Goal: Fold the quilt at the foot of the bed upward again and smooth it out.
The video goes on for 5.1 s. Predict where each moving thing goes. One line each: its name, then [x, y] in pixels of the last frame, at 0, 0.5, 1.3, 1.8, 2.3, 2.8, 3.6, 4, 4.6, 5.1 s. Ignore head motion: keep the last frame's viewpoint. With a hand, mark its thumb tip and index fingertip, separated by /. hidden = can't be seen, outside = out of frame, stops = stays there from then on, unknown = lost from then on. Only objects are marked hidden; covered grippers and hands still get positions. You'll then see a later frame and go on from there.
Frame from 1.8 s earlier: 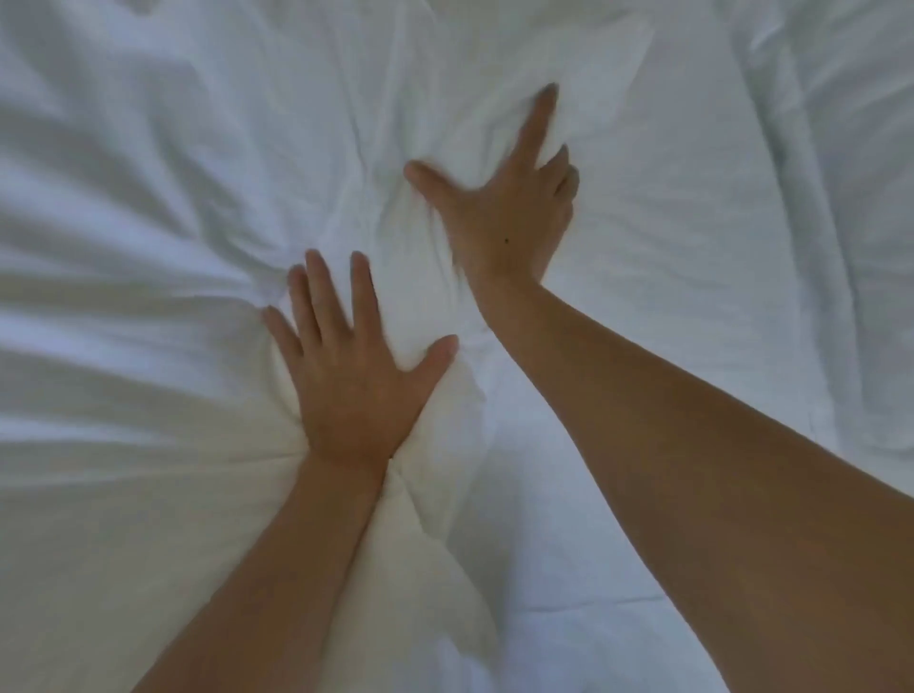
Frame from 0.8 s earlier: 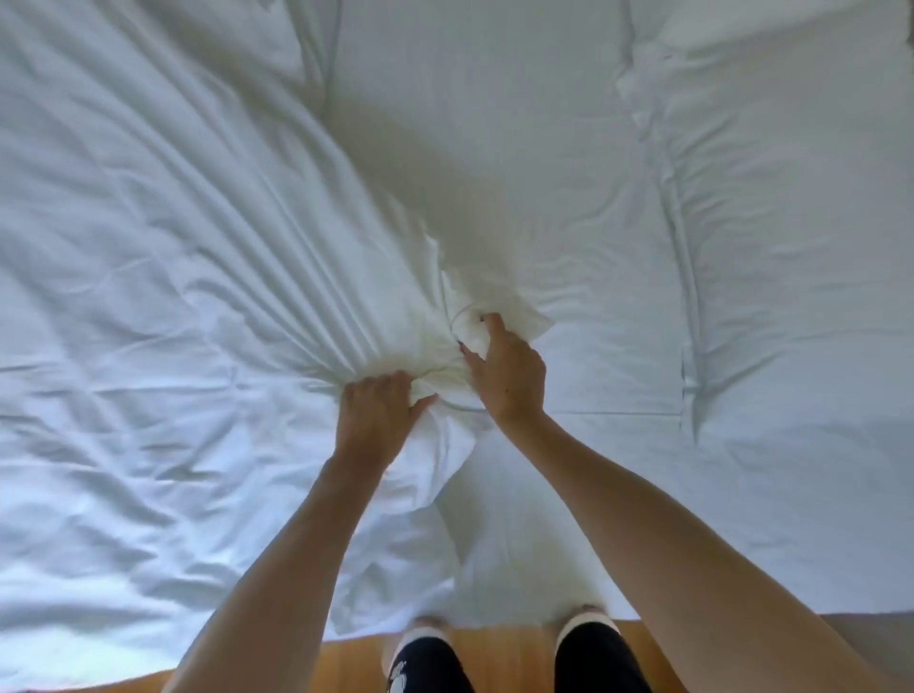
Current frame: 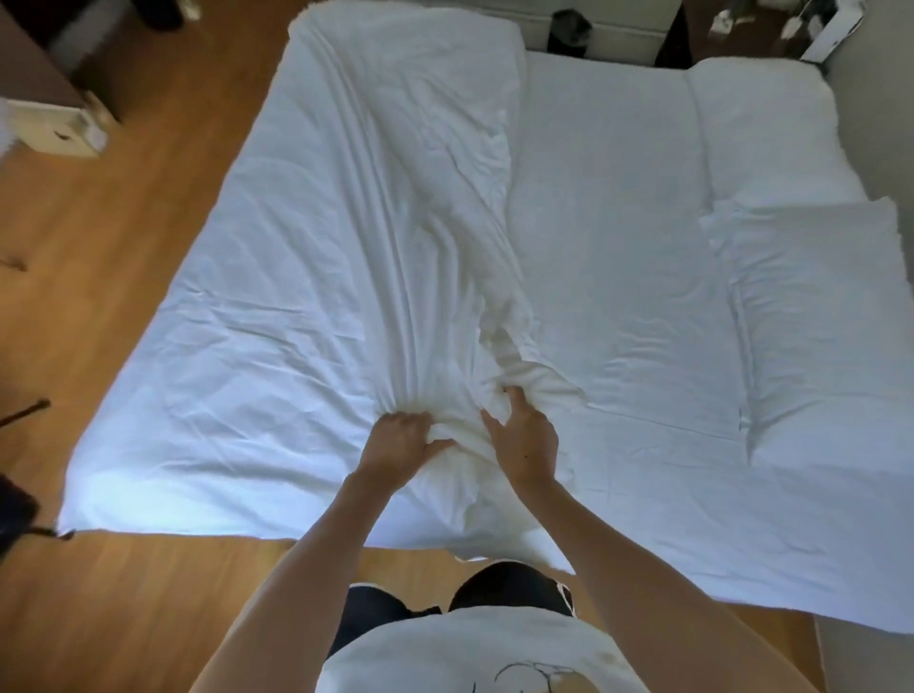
white quilt: [343, 272] [323, 257] [329, 253] [263, 297] [253, 294] [253, 294] [256, 374] [239, 370] [267, 370] [277, 351]
left hand: [452, 439]/[420, 443] [203, 493]/[206, 469] [125, 357]/[122, 341] outside outside outside [100, 473]/[113, 459] [86, 510]/[98, 502] [209, 415]/[214, 400] [151, 434]/[141, 415]
right hand: [485, 406]/[505, 387] [223, 447]/[261, 430] [48, 410]/[79, 396] outside outside [17, 497]/[35, 490] [305, 480]/[312, 469] [347, 550]/[338, 507] [293, 400]/[316, 380] [357, 458]/[391, 453]

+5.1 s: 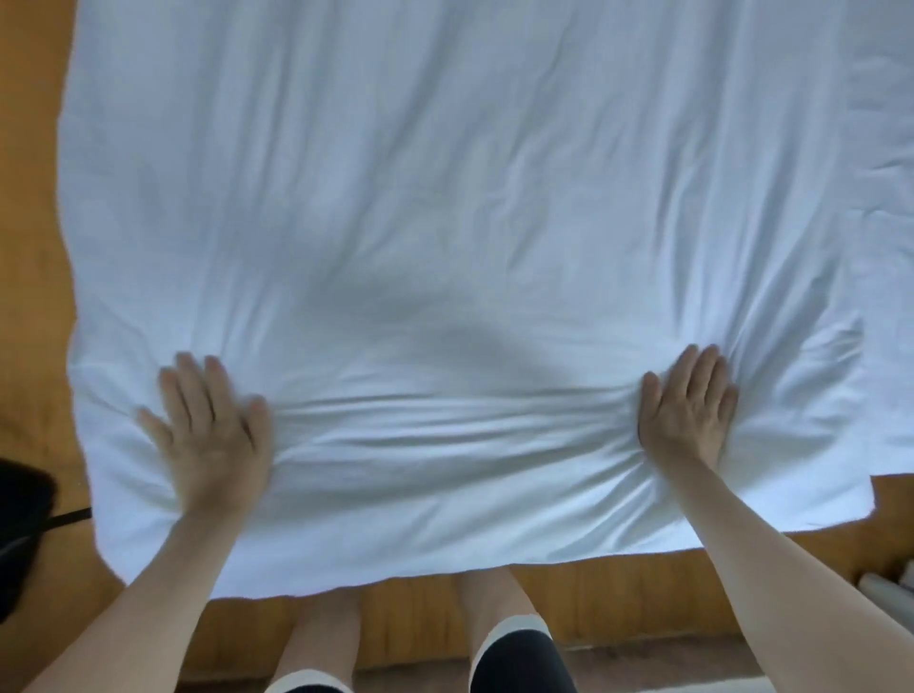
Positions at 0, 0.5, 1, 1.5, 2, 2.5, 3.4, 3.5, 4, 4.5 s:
white quilt: [457, 186] [535, 13] [535, 13] [535, 13] [535, 13] [535, 13] [535, 13] [535, 13] outside outside
left hand: [251, 402]/[206, 365] [195, 581]/[196, 494] outside outside outside outside outside outside outside outside
right hand: [652, 377]/[694, 357] [478, 482]/[508, 431] outside outside outside outside outside outside outside outside

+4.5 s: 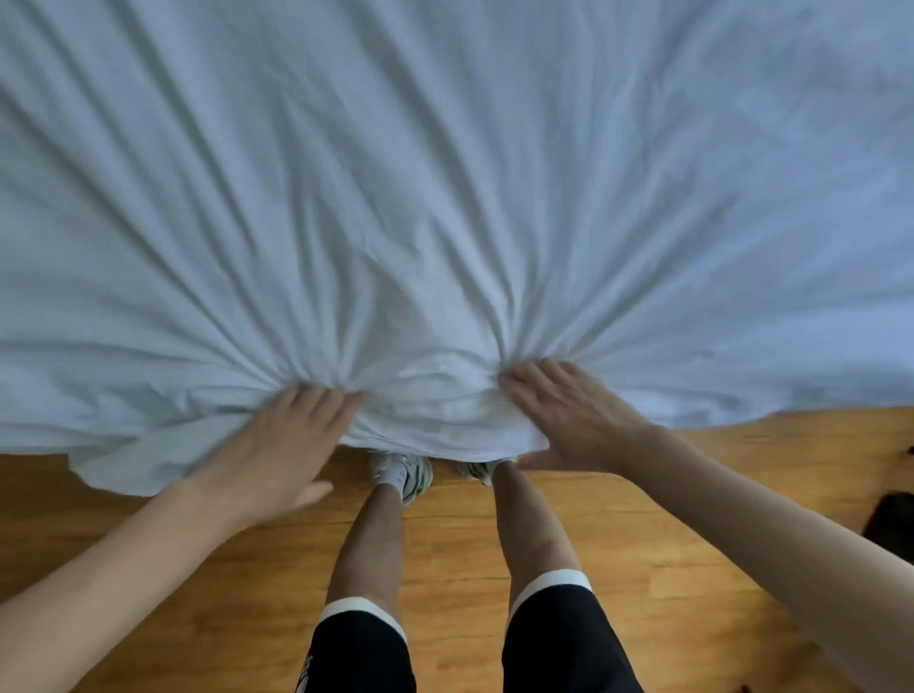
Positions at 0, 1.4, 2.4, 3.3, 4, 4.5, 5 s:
white quilt: [471, 171] [292, 125] [222, 138] [142, 162] [71, 287] outside outside
left hand: [325, 484]/[339, 421] outside outside outside outside outside outside
right hand: [512, 462]/[507, 384] [35, 224]/[98, 163] outside outside/[17, 251] outside outside outside

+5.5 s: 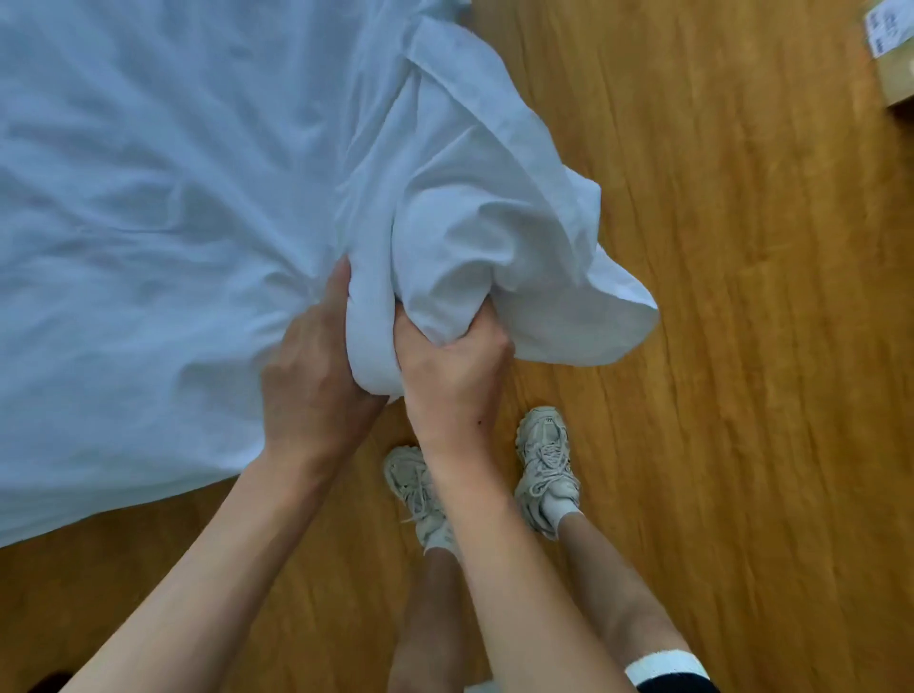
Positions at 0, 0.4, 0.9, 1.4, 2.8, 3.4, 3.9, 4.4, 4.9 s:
white quilt: [243, 200] [97, 164] outside outside outside outside outside outside outside
left hand: [397, 323]/[349, 269] [312, 292]/[268, 247] [222, 210]/[206, 171] [272, 192]/[202, 35] outside outside outside outside outside
right hand: [405, 297]/[428, 280] [383, 279]/[461, 273] [359, 245]/[375, 273] [269, 166]/[401, 190] outside outside outside outside outside

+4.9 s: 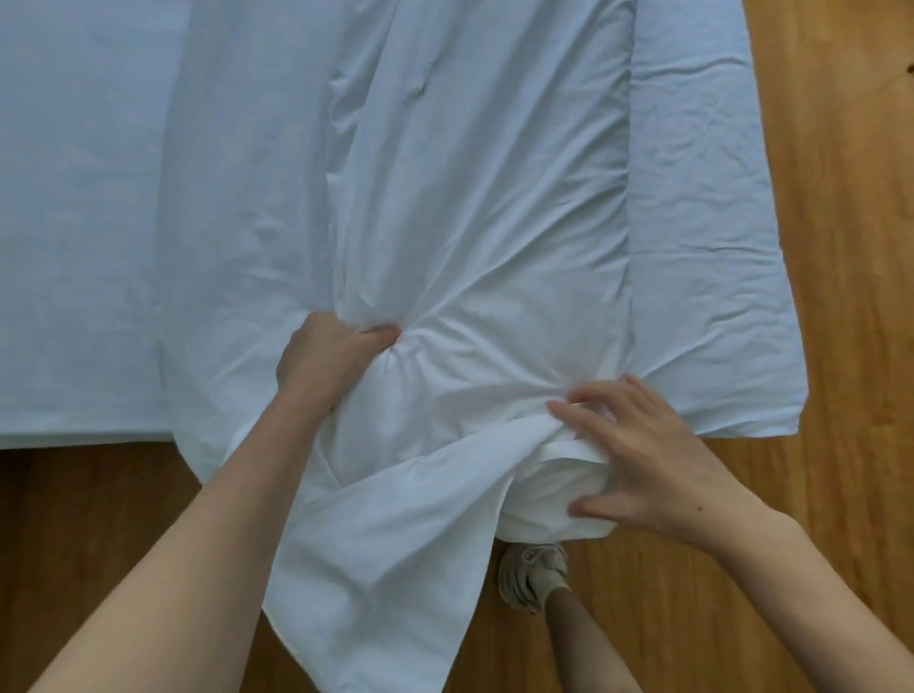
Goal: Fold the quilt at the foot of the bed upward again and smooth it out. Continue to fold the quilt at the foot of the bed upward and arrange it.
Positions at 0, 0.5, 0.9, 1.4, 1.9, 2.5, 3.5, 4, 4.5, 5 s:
white quilt: [400, 229] [409, 234] [393, 232] [391, 209] [392, 186] [155, 57] [344, 229] outside stops
left hand: [403, 326]/[364, 329] [399, 343]/[383, 327] [337, 301]/[294, 315] [345, 356]/[295, 354] [345, 350]/[320, 351] [87, 327]/[80, 292] [167, 523]/[165, 509] [234, 664]/[211, 596] outside outside
right hand: [568, 516]/[548, 400] [615, 450]/[626, 469] [571, 564]/[569, 530] [486, 434]/[493, 401] [315, 252]/[378, 156] outside [238, 541]/[200, 497] [364, 651]/[354, 586] outside outside

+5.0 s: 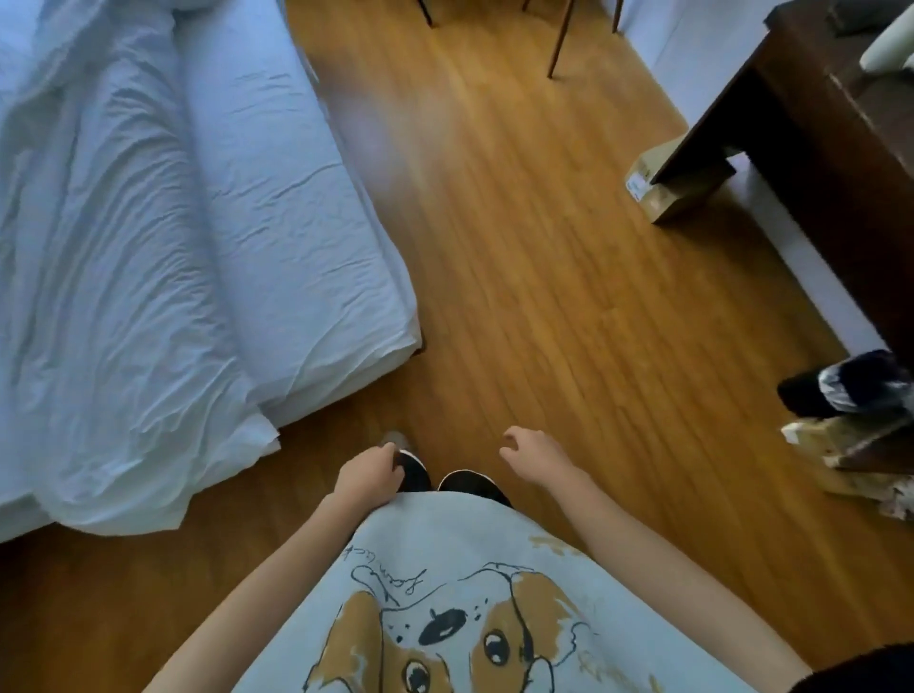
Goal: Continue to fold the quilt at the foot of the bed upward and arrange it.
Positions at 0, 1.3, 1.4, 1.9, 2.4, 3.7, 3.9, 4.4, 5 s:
white quilt: [107, 214] [107, 214] [107, 214] [107, 214] [107, 214] [107, 214] [107, 214] outside outside
left hand: [402, 462]/[399, 452] [512, 17]/[504, 29] outside/[492, 7] outside outside outside outside outside outside
right hand: [503, 445]/[505, 430] [567, 4]/[568, 18] outside outside outside outside outside outside outside

